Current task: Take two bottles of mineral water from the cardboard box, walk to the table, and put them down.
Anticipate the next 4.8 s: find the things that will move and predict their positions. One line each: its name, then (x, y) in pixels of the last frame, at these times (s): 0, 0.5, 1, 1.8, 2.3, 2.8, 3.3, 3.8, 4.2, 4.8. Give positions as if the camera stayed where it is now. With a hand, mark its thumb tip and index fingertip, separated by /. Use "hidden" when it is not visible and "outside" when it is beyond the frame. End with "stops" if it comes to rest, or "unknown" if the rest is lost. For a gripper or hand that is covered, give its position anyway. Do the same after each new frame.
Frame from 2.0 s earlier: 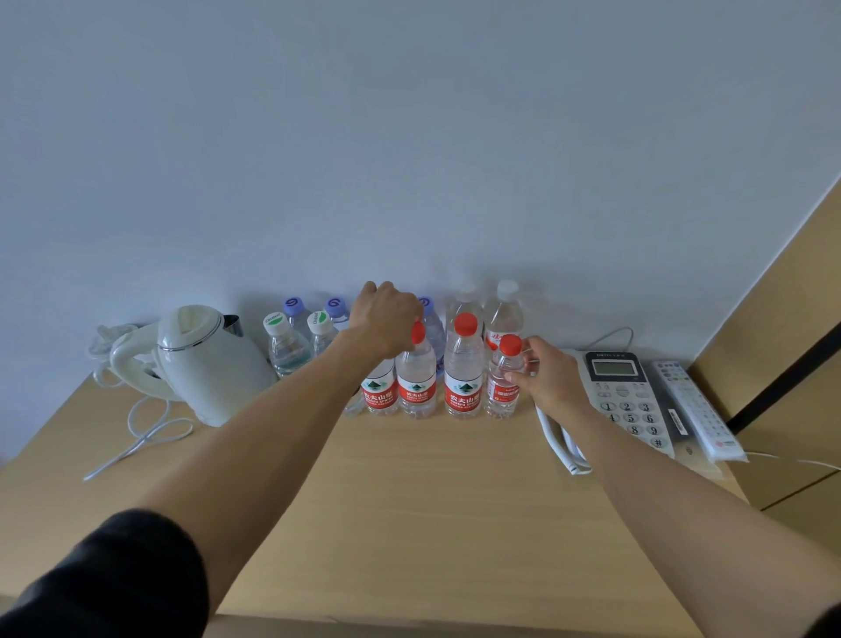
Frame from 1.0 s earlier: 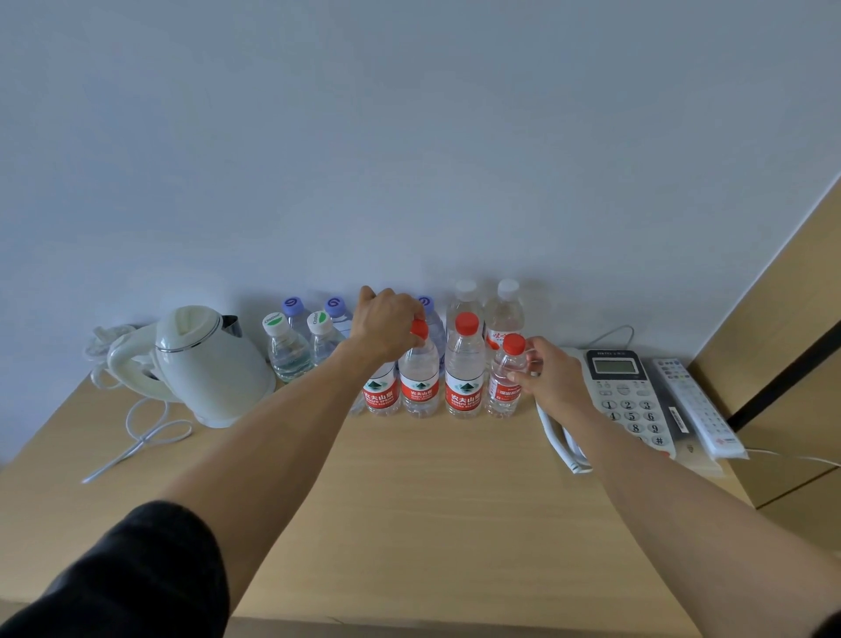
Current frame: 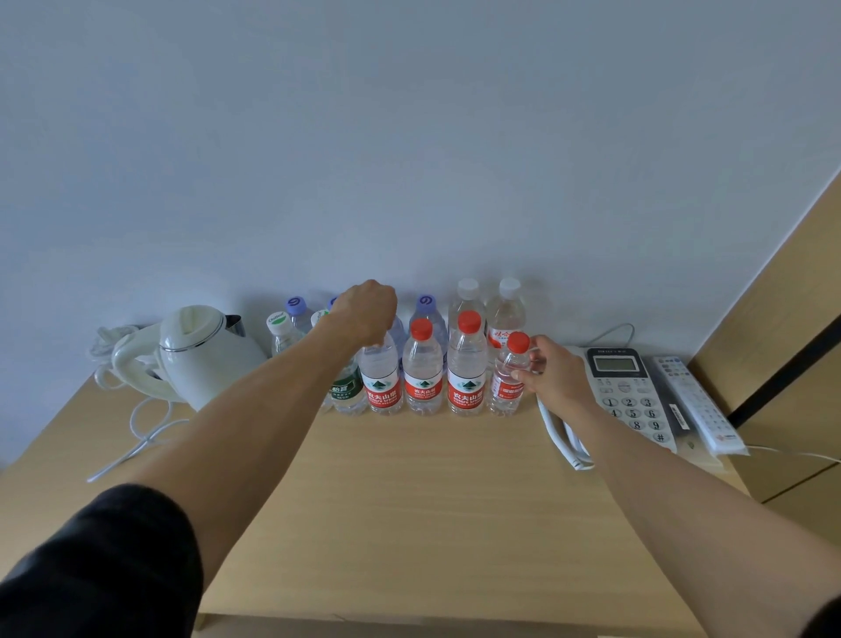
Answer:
left hand: (375, 331)/(380, 316) (377, 336)/(378, 321) (381, 338)/(378, 320) (383, 338)/(379, 322) (393, 311)/(387, 299) (420, 269)/(417, 259) (602, 304)/(599, 289) outside unknown
right hand: (513, 375)/(523, 354) (511, 376)/(521, 353) (508, 375)/(519, 352) (509, 376)/(520, 353) (508, 373)/(520, 354) (524, 313)/(536, 305) (662, 345)/(676, 328) outside unknown

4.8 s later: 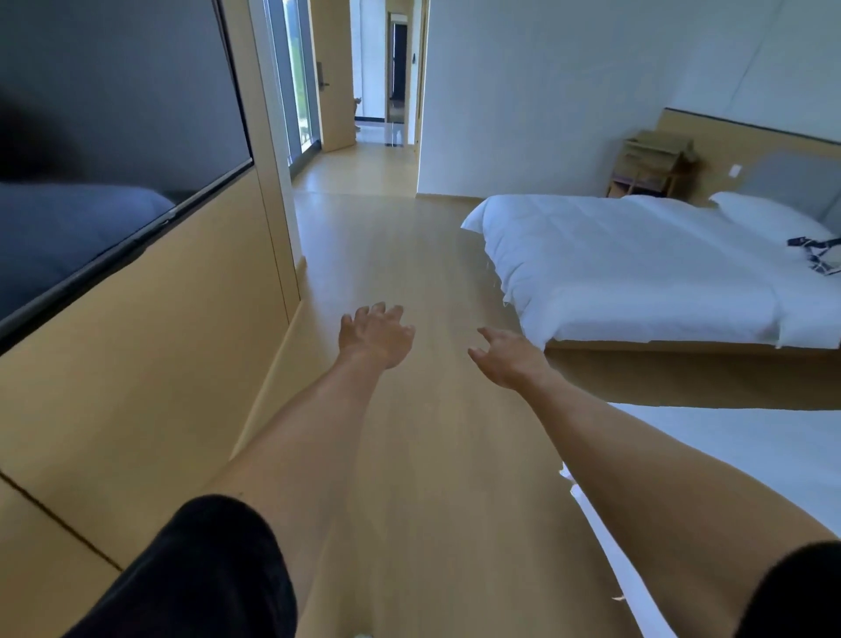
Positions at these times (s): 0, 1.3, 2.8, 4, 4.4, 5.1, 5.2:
left hand: (405, 324)/(396, 309) (434, 192)/(430, 189) (436, 138)/(434, 136) (447, 126)/(448, 126) (458, 120)/(459, 120) (495, 120)/(498, 121) (501, 118)/(504, 119)
right hand: (472, 346)/(480, 327) (464, 212)/(469, 205) (449, 146)/(452, 147) (458, 130)/(463, 131) (468, 125)/(473, 126) (502, 124)/(508, 126) (508, 123)/(514, 124)

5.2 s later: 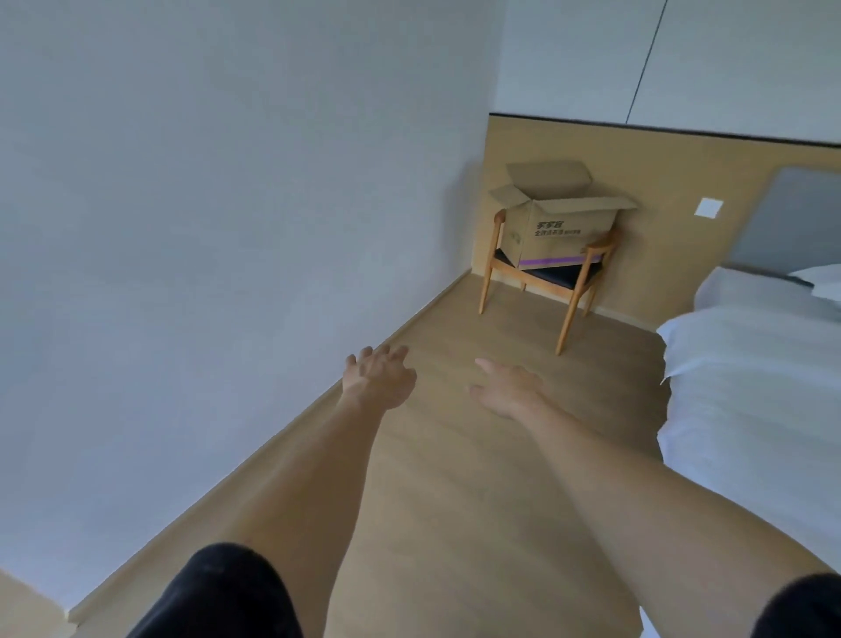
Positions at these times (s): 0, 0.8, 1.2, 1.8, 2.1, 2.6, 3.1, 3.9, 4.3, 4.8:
white-capped Wahaha water bottle: hidden hidden hidden hidden (530, 216) (530, 216) (532, 217) (537, 218) (546, 212) (554, 214)
left hand: (405, 365)/(402, 351) (509, 247)/(507, 243) (549, 223)/(547, 223) (608, 197)/(606, 199) (608, 190)/(604, 192) (591, 178)/(585, 176) (559, 185)/(552, 185) (532, 218)/(526, 220) (538, 210)/(536, 212) (550, 216)/(548, 216)
right hand: (468, 384)/(477, 361) (546, 264)/(557, 258) (579, 234)/(588, 233) (626, 199)/(637, 199) (627, 191)/(635, 192) (613, 176)/(615, 175) (585, 180)/(584, 179) (572, 201)/(570, 202) (574, 208)/(571, 209) (585, 216)/(581, 219)

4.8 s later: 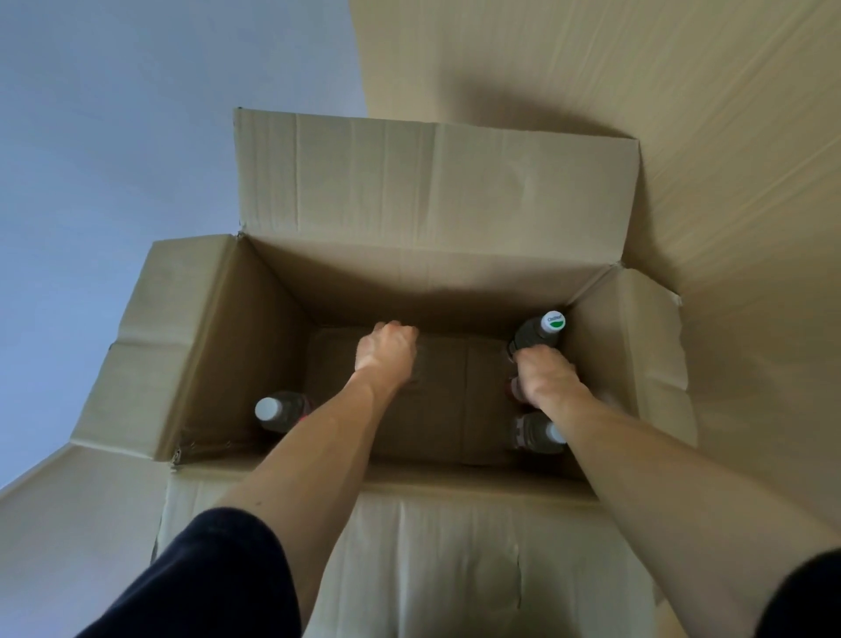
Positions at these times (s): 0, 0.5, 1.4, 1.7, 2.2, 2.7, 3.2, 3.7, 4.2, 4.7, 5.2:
white-capped Wahaha water bottle: (402, 368) (413, 366) (407, 357) (393, 346) (363, 324) (309, 360) (80, 572) outside hidden hidden hidden
red-capped Nongfu Spring water bottle: (523, 385) (517, 377) (499, 376) (494, 373) (483, 336) (449, 356) (224, 533) outside hidden hidden hidden
left hand: (398, 353)/(406, 339) (416, 378)/(415, 337) (414, 370)/(406, 335) (411, 344)/(402, 309) (398, 279)/(389, 253) (319, 290)/(337, 297) (63, 503)/(104, 463) outside unknown
right hand: (526, 379)/(521, 368) (517, 372)/(510, 357) (501, 387)/(497, 355) (495, 354)/(496, 326) (497, 236)/(494, 253) (421, 234)/(419, 269) (150, 424)/(187, 406) outside unknown

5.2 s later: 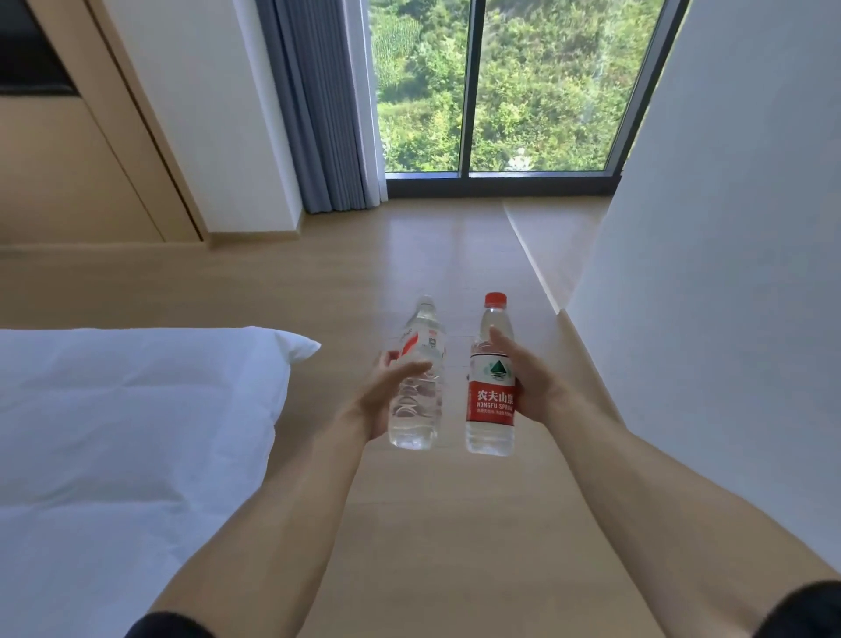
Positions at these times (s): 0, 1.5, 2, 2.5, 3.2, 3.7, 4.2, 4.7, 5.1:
white-capped Wahaha water bottle: (418, 378) (320, 207) (320, 170) (271, 152) (179, 152) (112, 140) (52, 147) outside outside
red-capped Nongfu Spring water bottle: (491, 378) (358, 209) (352, 172) (301, 154) (203, 149) (136, 140) (76, 144) outside outside
left hand: (436, 372)/(419, 360) (330, 202)/(319, 197) (328, 165)/(316, 163) (278, 146)/(265, 146) (186, 144)/(171, 147) (117, 133)/(100, 135) (57, 138)/(36, 144) outside outside
right hand: (484, 332)/(470, 353) (349, 192)/(348, 206) (342, 158)/(343, 172) (289, 140)/(293, 157) (190, 140)/(194, 150) (120, 130)/(125, 143) (57, 133)/(61, 148) outside outside

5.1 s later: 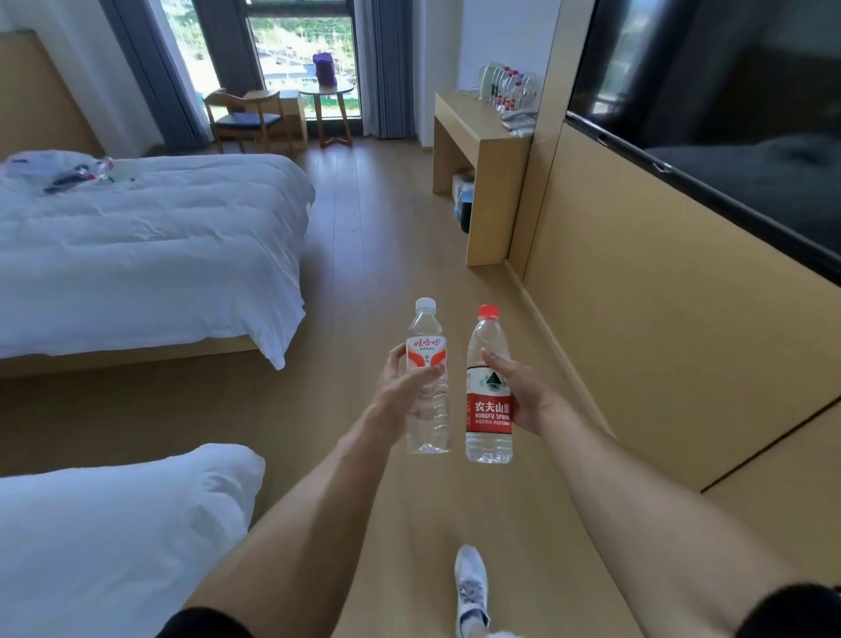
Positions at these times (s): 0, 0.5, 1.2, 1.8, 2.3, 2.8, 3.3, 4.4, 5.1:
white-capped Wahaha water bottle: (427, 379) (426, 261) (400, 181) (389, 148) (391, 122) (395, 106) (400, 95) (434, 76) (469, 80)
red-capped Nongfu Spring water bottle: (489, 387) (472, 267) (430, 184) (415, 153) (410, 124) (412, 109) (415, 100) (442, 84) (471, 86)
left hand: (447, 372)/(420, 347) (441, 255)/(416, 243) (410, 174)/(396, 172) (397, 143)/(385, 141) (398, 116)/(387, 117) (400, 101)/(394, 101) (404, 92)/(400, 91) (437, 73)/(437, 72) (468, 78)/(475, 79)
right hand: (476, 355)/(469, 366) (462, 243)/(458, 260) (423, 165)/(423, 181) (410, 138)/(408, 152) (406, 110)/(403, 122) (410, 97)/(408, 108) (413, 88)/(412, 99) (442, 75)/(441, 84) (474, 78)/(475, 85)

